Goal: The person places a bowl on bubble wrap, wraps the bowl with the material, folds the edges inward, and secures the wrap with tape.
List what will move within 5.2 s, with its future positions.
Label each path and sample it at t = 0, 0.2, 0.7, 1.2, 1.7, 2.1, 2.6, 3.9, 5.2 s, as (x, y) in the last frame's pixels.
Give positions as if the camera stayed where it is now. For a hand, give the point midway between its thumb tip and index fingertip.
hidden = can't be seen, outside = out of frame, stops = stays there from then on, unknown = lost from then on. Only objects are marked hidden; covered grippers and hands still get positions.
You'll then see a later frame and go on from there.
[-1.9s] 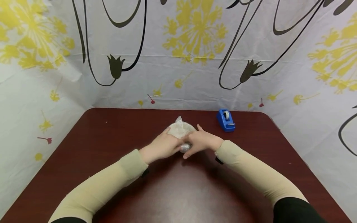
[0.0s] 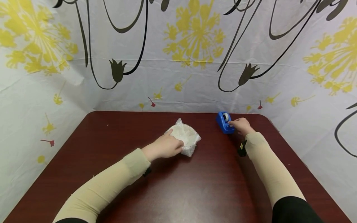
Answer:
piece of clear tape: hidden hidden hidden hidden hidden hidden hidden (233, 131) (194, 124)
right hand: (236, 124) (235, 124) (232, 123) (232, 123) (233, 124) (234, 121) (238, 124) (236, 134) (203, 124)

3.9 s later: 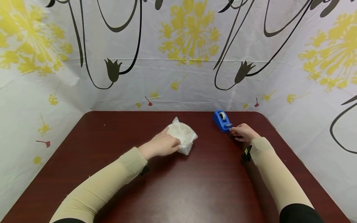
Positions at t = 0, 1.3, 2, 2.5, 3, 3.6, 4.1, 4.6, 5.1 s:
piece of clear tape: (229, 129) (190, 123) hidden hidden hidden hidden hidden hidden hidden
right hand: (233, 132) (198, 122) (186, 136) (188, 135) (188, 136) (187, 135) (187, 136) (189, 133) (189, 134)

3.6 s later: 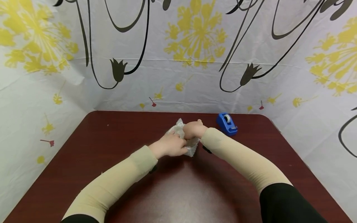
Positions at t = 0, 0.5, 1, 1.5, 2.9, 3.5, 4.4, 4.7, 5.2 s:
left hand: (190, 148) (191, 148) (191, 148) (190, 149) (193, 147) (196, 140) (194, 143) (194, 144) (197, 138)
right hand: (192, 137) (192, 138) (194, 135) (194, 135) (197, 130) (193, 124) stops

